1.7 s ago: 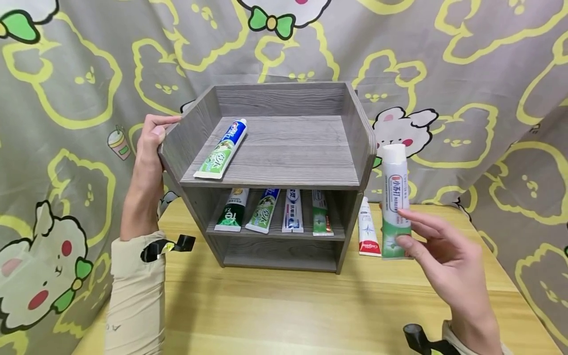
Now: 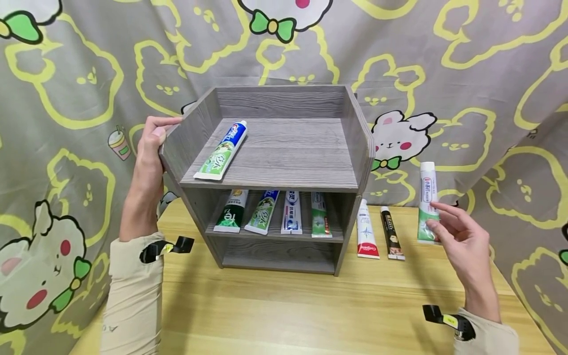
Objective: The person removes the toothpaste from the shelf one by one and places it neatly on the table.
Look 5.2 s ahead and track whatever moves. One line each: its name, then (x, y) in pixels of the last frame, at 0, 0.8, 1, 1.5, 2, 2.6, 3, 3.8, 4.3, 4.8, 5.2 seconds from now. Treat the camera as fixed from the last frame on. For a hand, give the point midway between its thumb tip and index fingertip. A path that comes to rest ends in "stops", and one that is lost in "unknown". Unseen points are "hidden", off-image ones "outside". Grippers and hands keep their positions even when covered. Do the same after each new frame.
white and green baking soda toothpaste tube: (429, 202) (425, 217) (424, 221) (419, 231) (415, 236) (412, 234) (414, 234) (419, 236) stops
right hand: (436, 215) (429, 223) (428, 227) (423, 235) (420, 240) (421, 242) (423, 244) (423, 231) (412, 221) (403, 218) (392, 223)

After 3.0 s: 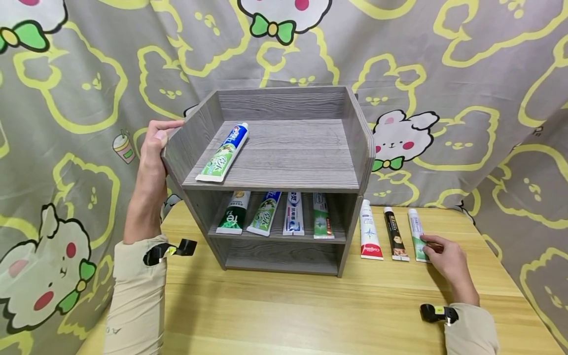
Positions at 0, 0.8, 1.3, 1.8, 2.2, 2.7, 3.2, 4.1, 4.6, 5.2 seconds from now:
right hand: (427, 245) (426, 231) (415, 222) (405, 218) (394, 223) (353, 236) (311, 226) (243, 165) (221, 152) (217, 144)

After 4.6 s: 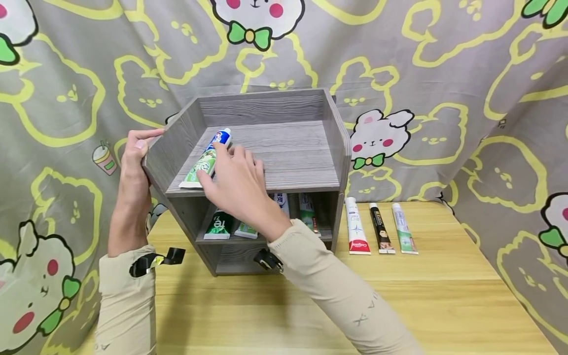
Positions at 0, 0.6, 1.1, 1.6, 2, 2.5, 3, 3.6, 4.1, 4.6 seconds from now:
blue and green Crest toothpaste tube: (208, 158) (208, 157) (216, 157) (224, 158) (228, 150) (230, 139) (255, 150) (282, 175) (319, 191) (366, 193)
right hand: (204, 157) (199, 150) (205, 150) (206, 153) (212, 146) (226, 148) (256, 147) (285, 188) (326, 204) (377, 207)

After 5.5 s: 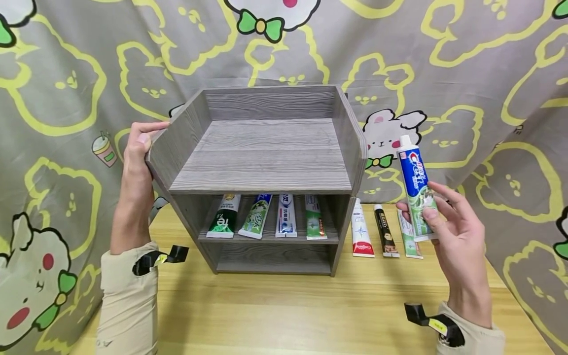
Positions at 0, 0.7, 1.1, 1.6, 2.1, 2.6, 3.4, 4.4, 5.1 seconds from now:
blue and green Crest toothpaste tube: (416, 188) (454, 195) (451, 206) (444, 220) (438, 232) (435, 234) (439, 235) (442, 239) (442, 239)
right hand: (432, 197) (463, 203) (460, 214) (451, 226) (445, 237) (447, 241) (453, 243) (438, 231) (351, 254)

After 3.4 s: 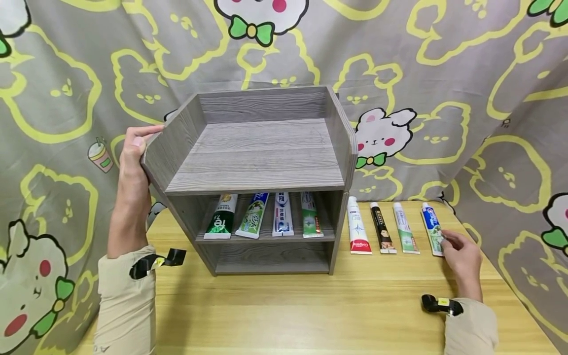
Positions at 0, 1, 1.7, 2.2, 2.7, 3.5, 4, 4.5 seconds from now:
white and green toothpaste tube with red corner label: (310, 208) (310, 208) (310, 208) (310, 208) (307, 203) (301, 202) (301, 211) (294, 231)
right hand: (448, 237) (432, 224) (346, 248) (302, 227) (298, 211) (297, 206) (297, 211) (292, 230)

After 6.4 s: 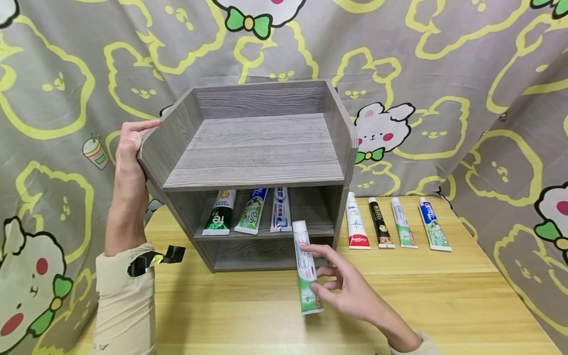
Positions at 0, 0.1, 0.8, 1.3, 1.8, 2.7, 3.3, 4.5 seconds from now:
white and green toothpaste tube with red corner label: (307, 267) (311, 269) (335, 293) (353, 293) (368, 286) (370, 286) (370, 286) (366, 256)
right hand: (308, 270) (311, 271) (334, 291) (352, 289) (367, 282) (370, 288) (373, 287) (315, 259)

